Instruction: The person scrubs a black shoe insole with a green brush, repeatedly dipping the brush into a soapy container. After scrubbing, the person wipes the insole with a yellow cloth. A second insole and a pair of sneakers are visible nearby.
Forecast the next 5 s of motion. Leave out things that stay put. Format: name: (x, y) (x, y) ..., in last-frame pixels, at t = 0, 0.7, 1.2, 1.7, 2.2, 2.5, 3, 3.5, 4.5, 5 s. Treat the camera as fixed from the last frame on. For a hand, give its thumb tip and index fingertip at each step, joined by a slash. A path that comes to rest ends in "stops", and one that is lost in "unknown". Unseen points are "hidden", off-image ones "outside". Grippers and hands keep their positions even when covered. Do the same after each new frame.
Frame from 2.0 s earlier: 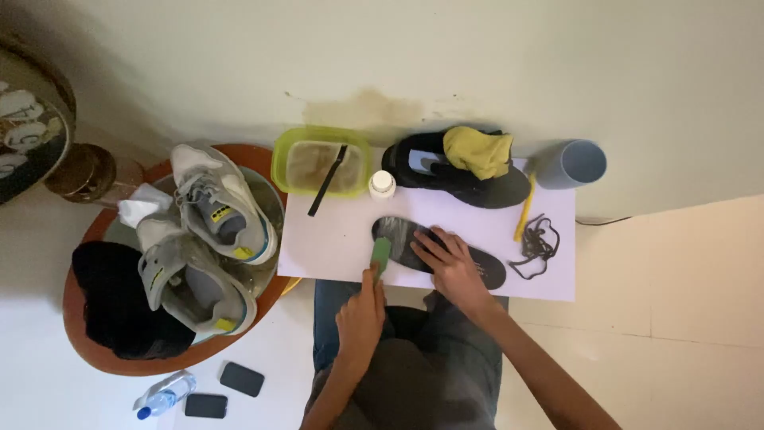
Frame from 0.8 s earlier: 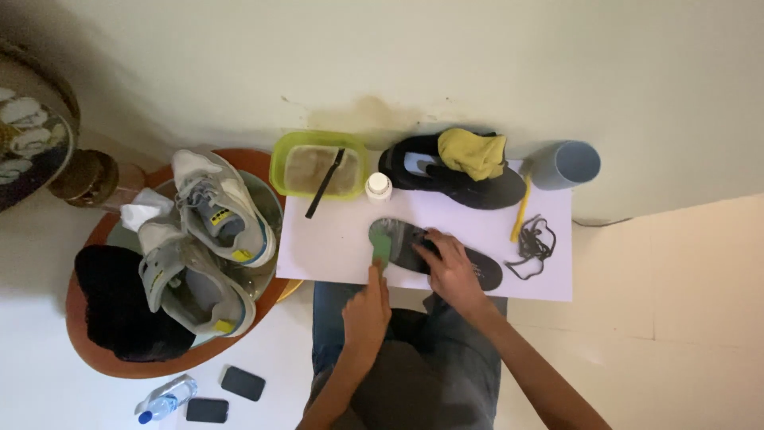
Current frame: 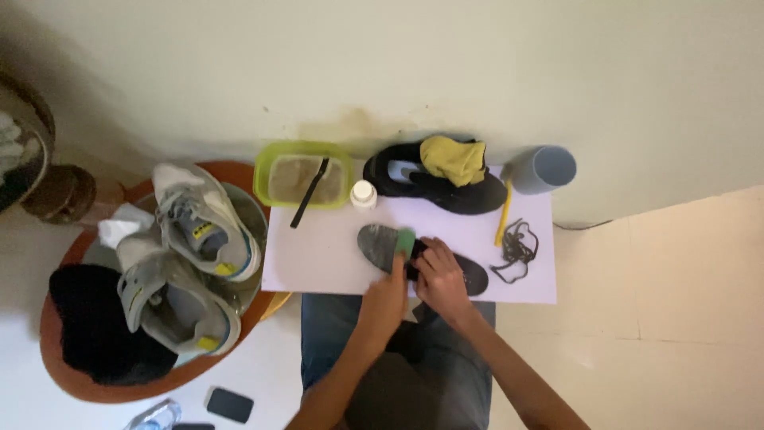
green brush: (402, 250) (389, 282) (387, 283) (392, 281) (393, 280) (404, 245) (396, 241) (395, 241) (376, 239) (374, 244)
left hand: (405, 283)/(400, 252) (382, 315)/(385, 295) (381, 315)/(383, 293) (387, 315)/(389, 288) (389, 309)/(390, 286) (402, 269)/(401, 248) (390, 265)/(389, 245) (388, 261)/(389, 240) (372, 262)/(370, 244) (378, 267)/(382, 248)
right hand: (429, 264)/(418, 267) (423, 269)/(410, 267) (425, 263)/(410, 266) (433, 266)/(413, 268) (428, 264)/(412, 273) (427, 263)/(413, 272) (426, 266)/(415, 262) (424, 264)/(412, 250) stops

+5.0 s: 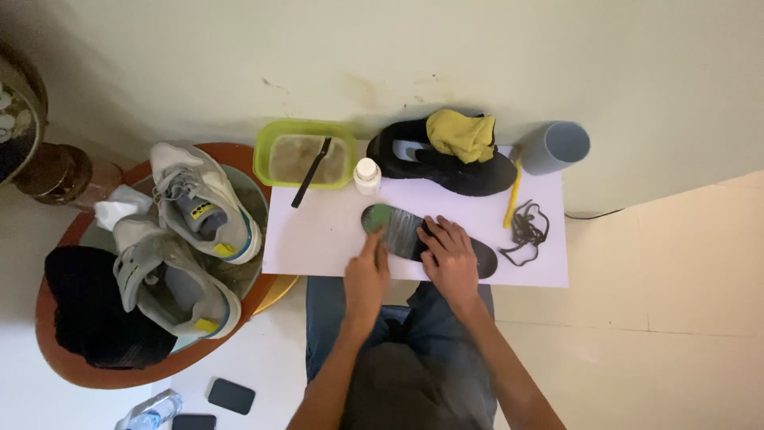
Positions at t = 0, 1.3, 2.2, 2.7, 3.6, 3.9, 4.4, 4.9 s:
green brush: (378, 223) (380, 237) (357, 223) (384, 232) (371, 214) (377, 215) (353, 215) (358, 228)
left hand: (382, 247)/(387, 227) (365, 228)/(360, 224) (339, 205)/(332, 211) (367, 216)/(363, 224) (343, 203)/(340, 213) (351, 209)/(350, 219) (332, 212)/(332, 232) (346, 239)/(348, 251)
right hand: (429, 243)/(417, 231) (429, 240)/(415, 228) (429, 239)/(415, 227) (430, 239)/(418, 234) (428, 238)/(429, 246) stops

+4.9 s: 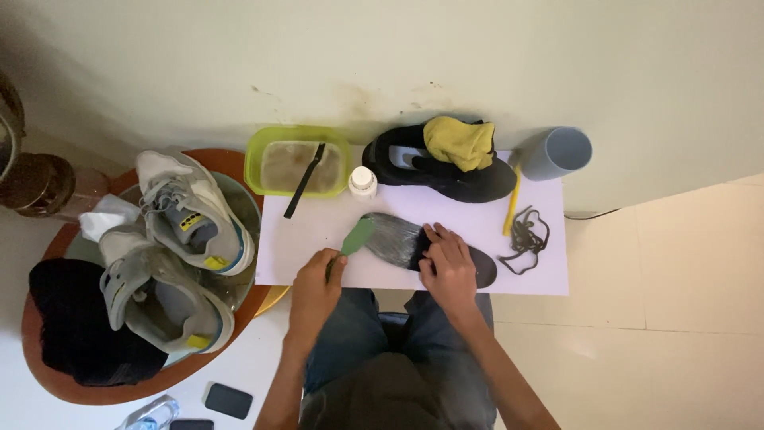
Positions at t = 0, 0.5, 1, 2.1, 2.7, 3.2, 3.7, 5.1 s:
green brush: (353, 240) (349, 246) (384, 260) (410, 254) (393, 252) (373, 238) (384, 235) (375, 247)
left hand: (341, 253)/(344, 264) (336, 263)/(343, 273) (368, 276)/(370, 293) (397, 270)/(400, 296) (375, 267)/(381, 285) (357, 256)/(362, 275) (373, 254)/(379, 273) (355, 256)/(358, 282)

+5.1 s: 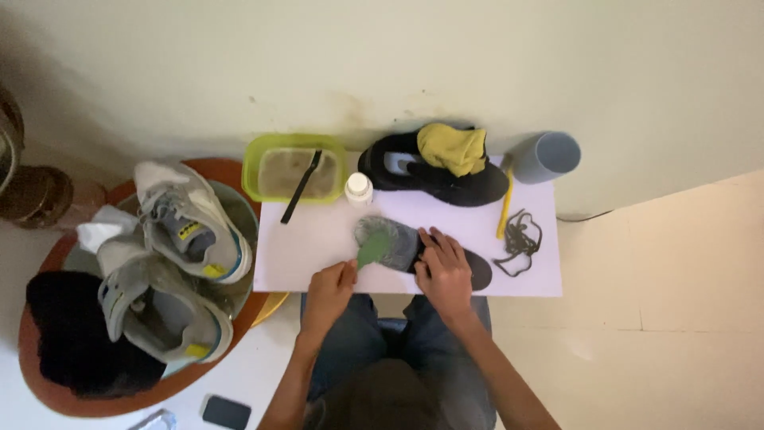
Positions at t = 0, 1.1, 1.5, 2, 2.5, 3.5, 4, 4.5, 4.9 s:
green brush: (370, 251) (401, 258) (363, 244) (352, 240) (366, 244) (381, 243) (358, 233) (357, 232) (384, 261)
left hand: (350, 260)/(354, 286) (390, 270)/(386, 284) (355, 260)/(353, 277) (346, 251)/(336, 270) (359, 258)/(343, 269) (384, 261)/(370, 276) (361, 248)/(348, 263) (358, 245)/(345, 263) (381, 277)/(363, 285)
right hand: (424, 252)/(424, 263) (419, 271)/(426, 237) stops

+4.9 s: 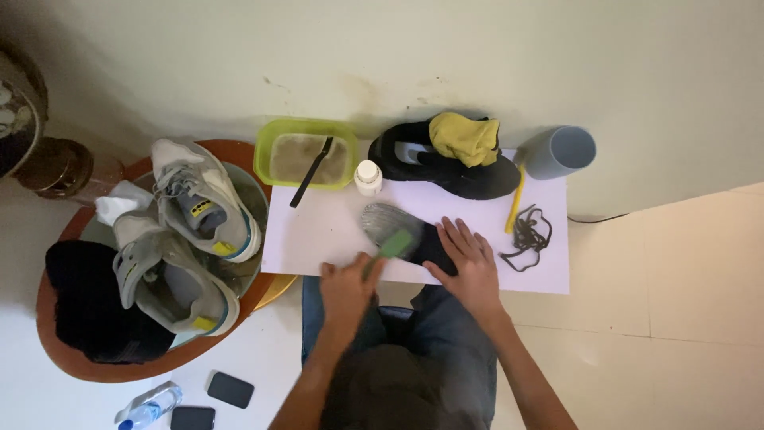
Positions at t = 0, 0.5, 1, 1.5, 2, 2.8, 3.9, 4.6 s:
green brush: (390, 248) (399, 261) (396, 251) (358, 225) (370, 223) (366, 231) (408, 246) (376, 234)
left hand: (387, 264)/(369, 271) (394, 274)/(375, 283) (390, 264)/(371, 275) (355, 241)/(344, 255) (367, 240)/(357, 251) (363, 247)/(355, 262) (399, 262)/(396, 269) (370, 255)/(361, 266)

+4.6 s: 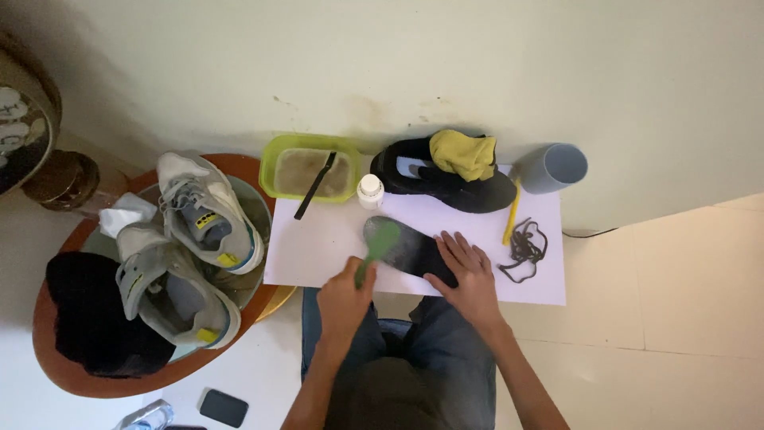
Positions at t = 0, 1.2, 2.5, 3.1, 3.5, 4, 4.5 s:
green brush: (378, 246) (385, 243) (398, 276) (391, 268) (385, 265) (377, 264) (366, 250)
left hand: (373, 267)/(364, 277) (382, 258)/(373, 274) (395, 299)/(383, 309) (391, 289)/(377, 298) (383, 286)/(367, 297) (376, 283)/(360, 299) (363, 270)/(351, 287)

